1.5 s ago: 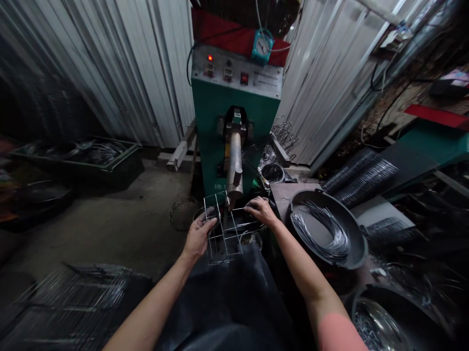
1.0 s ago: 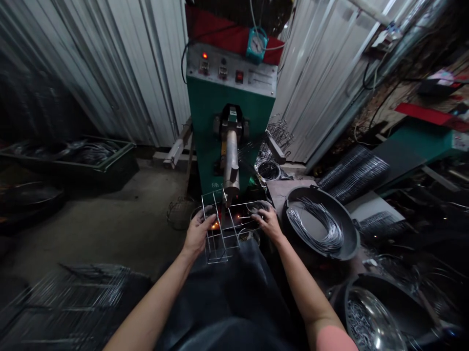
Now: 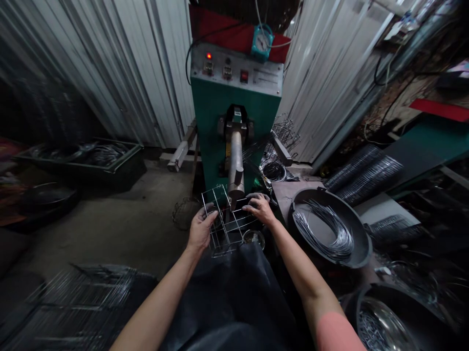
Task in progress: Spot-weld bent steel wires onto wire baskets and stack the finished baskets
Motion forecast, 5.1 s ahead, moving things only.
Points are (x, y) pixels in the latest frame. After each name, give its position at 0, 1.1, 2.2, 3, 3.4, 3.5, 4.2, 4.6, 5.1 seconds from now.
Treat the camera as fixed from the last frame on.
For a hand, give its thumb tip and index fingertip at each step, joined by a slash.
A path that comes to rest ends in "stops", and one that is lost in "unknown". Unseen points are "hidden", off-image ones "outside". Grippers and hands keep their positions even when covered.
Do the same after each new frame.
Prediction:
wire basket with arched handle: (226, 220) (226, 222) (206, 331) (209, 329) (205, 342) (205, 343) outside outside (221, 349)
left hand: (219, 212)/(214, 204) (218, 213)/(213, 205) (191, 241)/(195, 224) outside/(184, 339) outside outside (140, 306)/(143, 254) (220, 233)/(228, 213) (219, 220)/(223, 208)
right hand: (242, 205)/(248, 209) (241, 208)/(246, 210) (226, 234)/(229, 225) (237, 221)/(239, 228) (229, 240)/(213, 254) (232, 243)/(215, 256) (213, 271)/(202, 267) (278, 249)/(264, 246) (260, 219)/(255, 214)

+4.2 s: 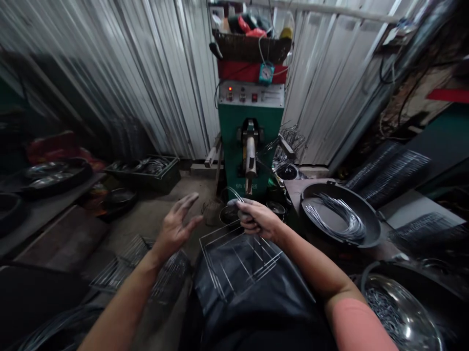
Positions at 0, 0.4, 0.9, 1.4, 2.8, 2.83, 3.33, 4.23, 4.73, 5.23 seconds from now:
wire basket with arched handle: (238, 255) (244, 257) (243, 270) (240, 273) (248, 259) (248, 259) (248, 260) (245, 262) (240, 268) (239, 265)
left hand: (202, 219)/(201, 198) (241, 192)/(245, 184) (239, 191)/(242, 187) (238, 203)/(239, 205) (240, 195)/(243, 198) (240, 195)/(243, 198) (241, 195)/(243, 198) (241, 194)/(244, 197) (197, 271)/(198, 277) (203, 282)/(207, 275)
right hand: (237, 202)/(231, 204) (275, 198)/(267, 198) (267, 190)/(264, 189) (256, 204)/(253, 202) (258, 197)/(255, 198) (258, 197)/(255, 198) (257, 197)/(256, 199) (259, 195)/(261, 203) unknown

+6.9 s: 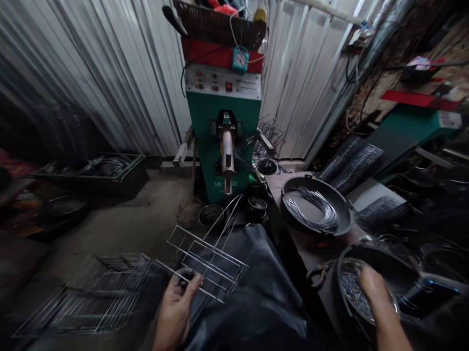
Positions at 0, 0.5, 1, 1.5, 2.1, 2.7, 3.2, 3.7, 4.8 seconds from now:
wire basket with arched handle: (207, 258) (221, 256) (221, 243) (219, 232) (214, 227) (214, 224) (209, 223) (213, 225) (219, 234)
left hand: (200, 277)/(194, 274) (216, 271)/(211, 270) (220, 256)/(217, 256) (216, 242)/(212, 243) (211, 233)/(209, 235) (212, 230)/(210, 231) (209, 226)/(206, 229) (203, 233)/(202, 233) (211, 253)/(205, 243)
right hand: (359, 271)/(354, 276) (264, 279)/(267, 282) (255, 215)/(258, 223) (240, 199)/(241, 207) (233, 193)/(235, 202) (236, 202)/(235, 210) (234, 223)/(234, 230) (231, 229)/(232, 236) (359, 294)/(354, 295)

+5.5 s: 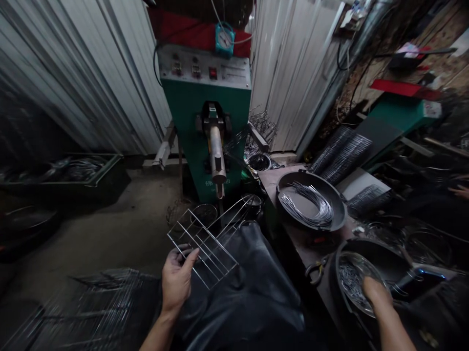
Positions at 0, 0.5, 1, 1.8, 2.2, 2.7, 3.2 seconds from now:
wire basket with arched handle: (205, 246) (211, 252) (205, 257) (206, 260) (206, 253) (206, 251) (199, 237)
left hand: (197, 248)/(189, 245) (205, 260)/(194, 256) (196, 263)/(186, 261) (222, 232)/(215, 227) (225, 225)/(218, 224) (226, 220)/(220, 219) (223, 210)/(217, 210)
right hand: (368, 280)/(360, 286) (253, 215)/(254, 224) (233, 215)/(235, 225) (226, 220)/(231, 230) (229, 214)/(233, 225) (231, 209)/(233, 219) (227, 199)/(229, 208)

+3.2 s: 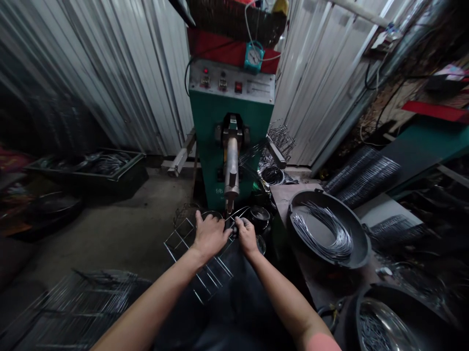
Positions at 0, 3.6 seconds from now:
wire basket with arched handle: (201, 255) (26, 320)
left hand: (231, 227)/(224, 227) outside
right hand: (236, 216)/(237, 226) (211, 295)/(215, 283)

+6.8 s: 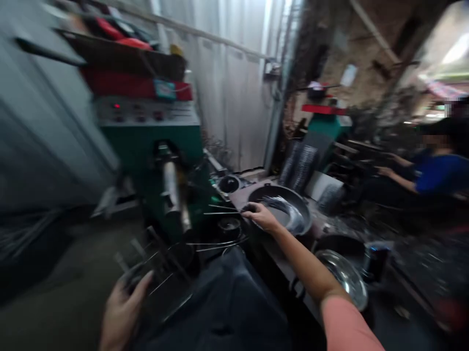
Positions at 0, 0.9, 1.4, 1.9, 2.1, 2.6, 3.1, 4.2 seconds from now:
wire basket: hidden (166, 262) (167, 260) (168, 258) (167, 259) (166, 262) (169, 256) (167, 248)
U-shaped bent steel wire: (227, 222) (200, 232) (202, 235) (202, 231) (203, 231) (201, 231) (201, 230) (197, 228)
right hand: (241, 214)/(239, 213) (209, 223)/(208, 225) (210, 222)/(209, 223) (210, 221)/(209, 222) (211, 221)/(209, 222) (214, 221)/(210, 220) (210, 226)/(207, 227) (201, 221)/(199, 223)

